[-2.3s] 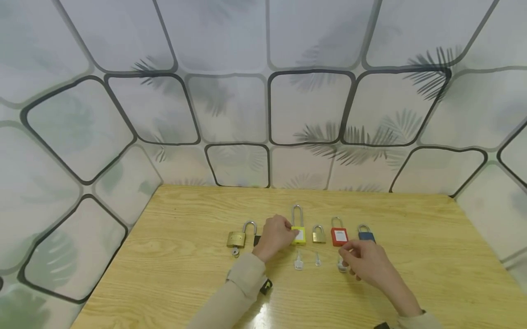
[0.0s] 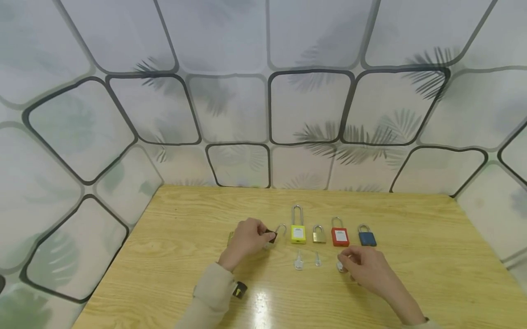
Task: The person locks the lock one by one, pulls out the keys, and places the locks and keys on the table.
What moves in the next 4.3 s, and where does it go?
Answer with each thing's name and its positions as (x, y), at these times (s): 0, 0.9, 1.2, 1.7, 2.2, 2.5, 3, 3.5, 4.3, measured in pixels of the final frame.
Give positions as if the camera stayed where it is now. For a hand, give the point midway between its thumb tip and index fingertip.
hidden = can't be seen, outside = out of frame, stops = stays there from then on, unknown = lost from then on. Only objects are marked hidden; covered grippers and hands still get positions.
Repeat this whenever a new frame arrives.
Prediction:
small black padlock: (271, 236) (298, 238) (302, 242) (306, 247) (313, 252) (313, 251) (308, 245) stops
left hand: (271, 238) (298, 239) (302, 245) (306, 250) (313, 253) (313, 253) (308, 246) stops
right hand: (338, 257) (321, 237) (319, 238) (321, 236) (316, 236) (316, 237) (315, 239) (312, 240) (312, 245)

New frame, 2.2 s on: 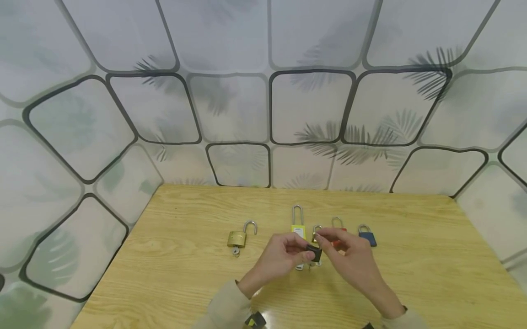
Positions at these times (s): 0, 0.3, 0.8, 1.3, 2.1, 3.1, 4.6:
small black padlock: (314, 252) (314, 252) (309, 246) (310, 247) (310, 249) (306, 250) (300, 238)
left hand: (313, 254) (313, 253) (308, 246) (307, 246) (308, 247) (304, 249) (296, 238)
right hand: (316, 236) (316, 237) (315, 239) (312, 240) (312, 246) (308, 246) (297, 255)

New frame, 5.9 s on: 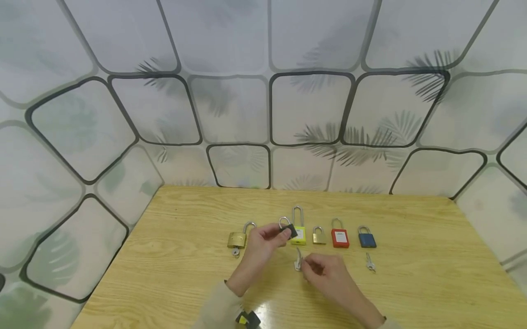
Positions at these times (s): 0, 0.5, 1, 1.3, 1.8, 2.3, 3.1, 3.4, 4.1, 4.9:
small black padlock: (289, 230) (271, 225) (262, 224) (263, 225) (267, 228) (278, 236) stops
small dark key with ring: (300, 259) (293, 262) (277, 262) stops
left hand: (291, 231) (272, 226) (264, 225) (264, 226) (269, 228) (277, 234) (276, 236) (276, 235) (260, 224) (242, 245)
right hand: (299, 266) (293, 274) (279, 269) (278, 267) (282, 263) (327, 260) (347, 264) (347, 265) (346, 267) (343, 271)

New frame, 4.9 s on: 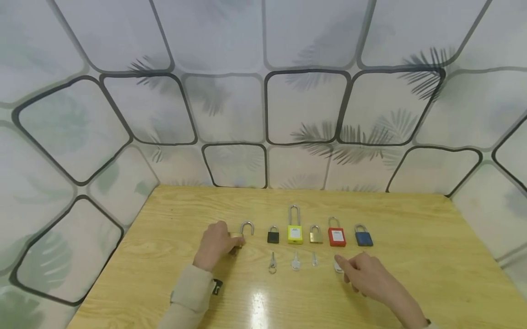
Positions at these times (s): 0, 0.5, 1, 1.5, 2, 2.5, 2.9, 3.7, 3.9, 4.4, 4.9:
large brass padlock: (236, 240) (235, 242) (241, 237) (276, 251) (292, 259) (300, 262) (305, 266) (303, 267) (299, 262) stops
silver round-headed key with ring: (234, 252) (233, 256) (239, 251) (274, 265) (289, 273) (296, 277) (301, 281) (298, 281) (298, 275) hidden hidden
left hand: (239, 245) (235, 244) (243, 236) (275, 253) (290, 260) (299, 263) (303, 265) (301, 266) (300, 263) (302, 255) (302, 254)
right hand: (340, 270) (338, 271) (332, 264) (306, 246) (307, 240) (305, 241) (306, 242) (302, 246) stops

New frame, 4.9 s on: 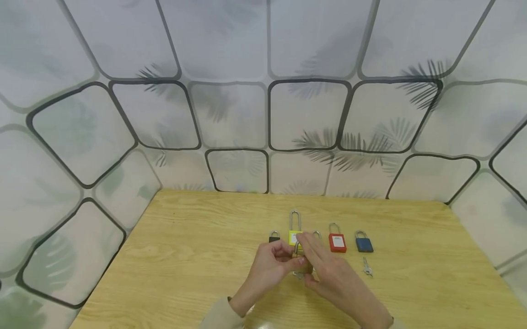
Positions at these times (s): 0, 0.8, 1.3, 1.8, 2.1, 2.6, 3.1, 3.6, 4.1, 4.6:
large brass padlock: (303, 263) (303, 264) (301, 265) (299, 263) (298, 264) (296, 259) (290, 249) (292, 250) (292, 250) (283, 242)
silver round-headed key with ring: hidden (300, 278) (299, 279) (298, 277) (297, 278) (297, 274) (296, 267) stops
left hand: (303, 258) (302, 260) (301, 263) (299, 261) (298, 261) (296, 256) (288, 246) (290, 248) (288, 245) (280, 239)
right hand: (304, 253) (301, 256) (300, 260) (299, 256) (300, 257) (300, 257) (300, 265) (294, 268) stops

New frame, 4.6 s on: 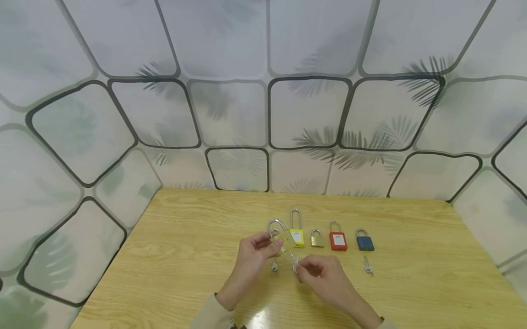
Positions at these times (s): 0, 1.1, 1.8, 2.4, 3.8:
large brass padlock: (283, 241) (233, 236) (216, 240) (217, 240) (254, 236)
silver round-headed key with ring: (295, 263) (272, 267) (253, 265) (250, 273) (251, 269)
left hand: (280, 238) (233, 234) (213, 239) (215, 240) (252, 237)
right hand: (294, 269) (276, 270) (256, 272) (253, 267) (327, 250)

